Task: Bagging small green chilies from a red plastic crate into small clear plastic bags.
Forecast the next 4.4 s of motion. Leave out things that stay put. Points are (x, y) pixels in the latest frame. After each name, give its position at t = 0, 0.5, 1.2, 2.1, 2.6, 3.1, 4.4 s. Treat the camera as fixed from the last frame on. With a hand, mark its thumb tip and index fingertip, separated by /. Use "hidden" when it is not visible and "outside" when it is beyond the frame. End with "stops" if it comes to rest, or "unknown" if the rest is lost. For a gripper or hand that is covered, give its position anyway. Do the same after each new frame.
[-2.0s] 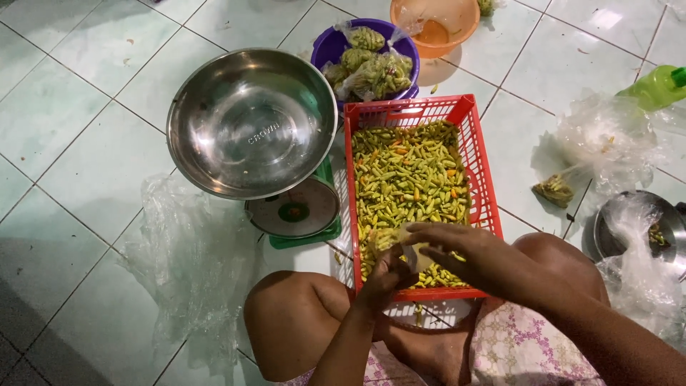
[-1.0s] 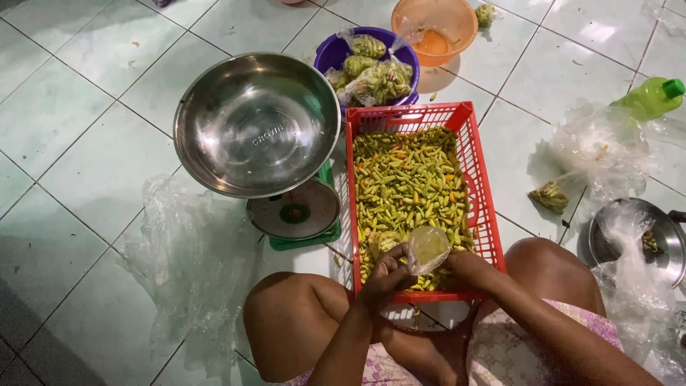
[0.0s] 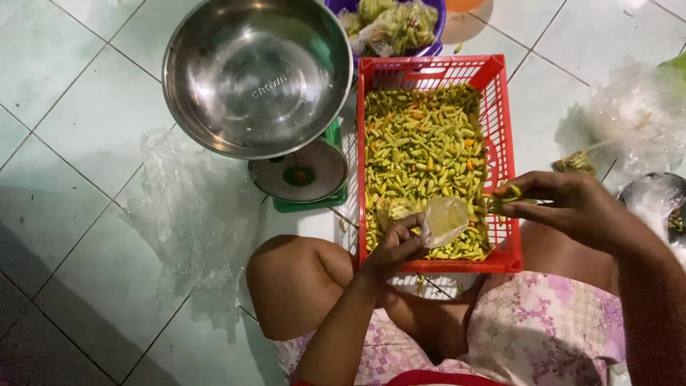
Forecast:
handful of green chilies: (506, 196) (452, 218) hidden hidden hidden hidden hidden
left hand: (422, 244)/(432, 223) (428, 244)/(434, 220) (428, 237)/(428, 234) (437, 238)/(443, 232) (437, 241)/(442, 234) (435, 241)/(443, 215) (426, 240)/(429, 231)
right hand: (512, 213)/(502, 200) (457, 228)/(446, 219) (462, 287)/(461, 285) (428, 290)/(441, 276) (426, 290)/(438, 285) (476, 247)/(478, 230) (456, 289)/(456, 288)

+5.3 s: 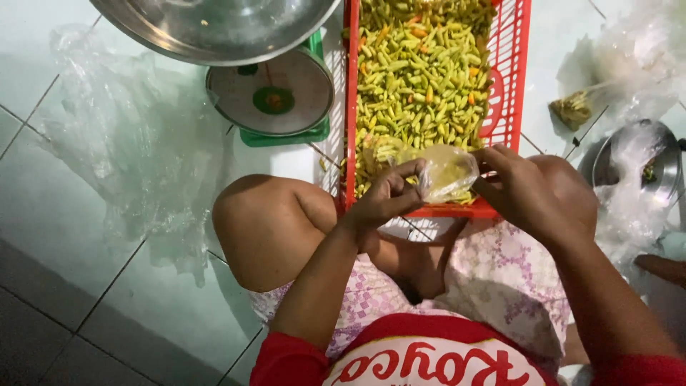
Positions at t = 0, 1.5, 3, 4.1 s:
small clear plastic bag of chilies: (431, 169) (417, 166) (429, 162) (428, 171)
left hand: (421, 198)/(431, 173) (421, 195)/(431, 171) (417, 193)/(430, 160) (427, 201)/(432, 194)
right hand: (479, 189)/(474, 166) (468, 191)/(456, 174) (485, 135)/(458, 142) (451, 205)/(461, 128)

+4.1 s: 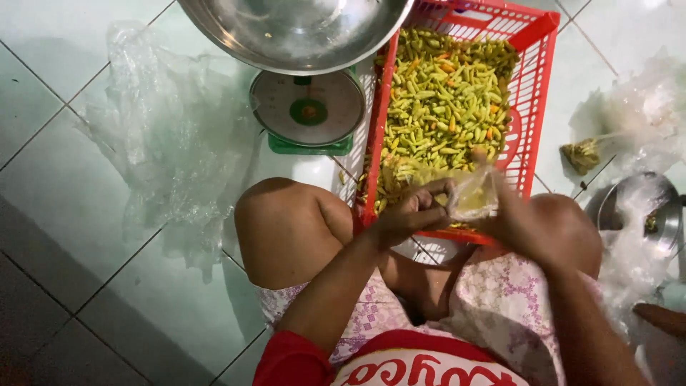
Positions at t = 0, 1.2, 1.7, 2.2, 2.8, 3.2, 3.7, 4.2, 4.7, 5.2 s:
small clear plastic bag of chilies: (450, 190) (469, 210) (527, 257) (498, 192) (407, 144) (399, 150) (406, 162) (393, 155) (387, 160) (420, 182)
left hand: (448, 216)/(455, 209) (415, 196)/(439, 182) (423, 183)/(429, 182) (429, 195)/(442, 168) (406, 165)/(417, 178) (411, 170)/(410, 194) (410, 189)/(415, 178) (408, 192)/(412, 196) (403, 194)/(406, 195) (433, 203)/(434, 199)
right hand: (467, 226)/(483, 155) (482, 167)/(450, 180) (535, 228)/(512, 216) (508, 223)/(491, 208) (442, 166)/(444, 147) (446, 168)/(440, 161) (556, 190)/(551, 173) outside (685, 226)/(684, 208) (454, 206)/(454, 158)

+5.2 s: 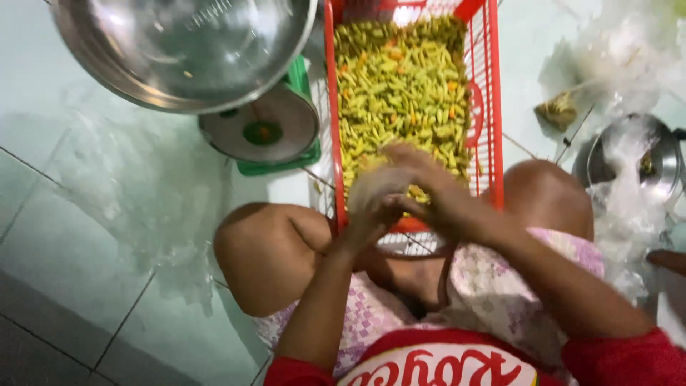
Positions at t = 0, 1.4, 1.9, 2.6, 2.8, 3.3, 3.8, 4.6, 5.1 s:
small clear plastic bag of chilies: (375, 184) (429, 241) (439, 234) (494, 279) (462, 303) (463, 280) (437, 282) (446, 280) (443, 270)
left hand: (401, 199)/(404, 195) (425, 256)/(424, 255) (482, 304)/(469, 285) (479, 322)/(487, 298) (451, 305)/(465, 289) (453, 285)/(461, 300) (442, 313)/(456, 303) (427, 300)/(437, 311) (426, 288)/(438, 298)
right hand: (398, 206)/(385, 160) (478, 283)/(455, 281) (438, 258)/(436, 273) (521, 290)/(502, 285) (482, 284)/(458, 269) (461, 302)/(458, 279) (466, 309)/(472, 298) (446, 300)/(475, 282) (452, 320)/(463, 290)

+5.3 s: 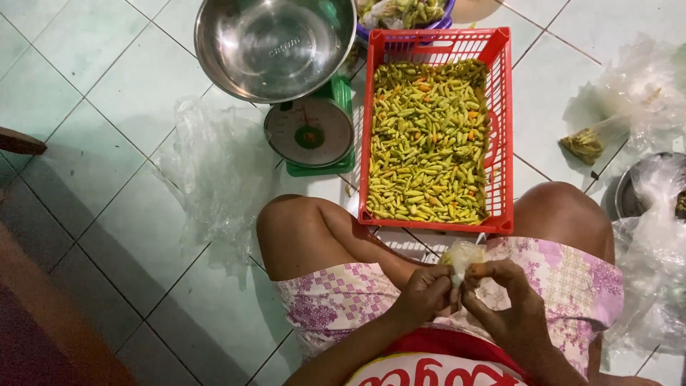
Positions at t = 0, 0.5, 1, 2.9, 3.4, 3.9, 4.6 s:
small clear plastic bag of chilies: (463, 261) (466, 263) (436, 229) hidden hidden hidden hidden
small clear plastic bag: hidden hidden hidden hidden hidden (221, 190) (371, 189)
left hand: (448, 283)/(457, 293) (442, 267)/(450, 273) (437, 253)/(444, 256) (400, 228)/(402, 226) (227, 213)/(205, 204) (234, 213)/(238, 214) (384, 203)/(385, 210)
right hand: (464, 302)/(479, 271) (457, 302)/(478, 296) (445, 269)/(446, 251) unknown

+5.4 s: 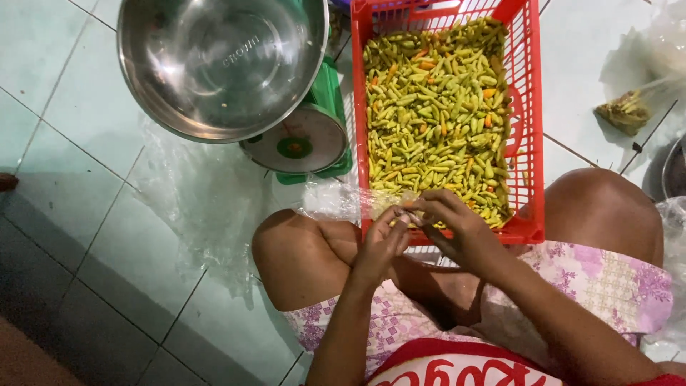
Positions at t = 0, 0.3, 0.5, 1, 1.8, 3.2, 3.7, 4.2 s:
small clear plastic bag: (359, 202) (364, 199) (366, 198) (375, 195) (379, 197) (383, 195) (384, 189) (377, 187)
handful of green chilies: hidden hidden hidden (477, 185) (444, 187) hidden hidden hidden
left hand: (403, 217)/(412, 217) (385, 212)/(390, 209) (391, 210)/(400, 211) (413, 202)/(424, 206) (422, 196)/(430, 199) (411, 219)/(424, 210) (406, 210)/(418, 204) (401, 205)/(409, 208)
right hand: (424, 220)/(414, 203) (442, 182)/(434, 170) (422, 210)/(409, 180) (471, 197)/(462, 185) (453, 200)/(436, 177) (427, 175)/(416, 167) (434, 163)/(426, 151) (425, 216)/(424, 201)

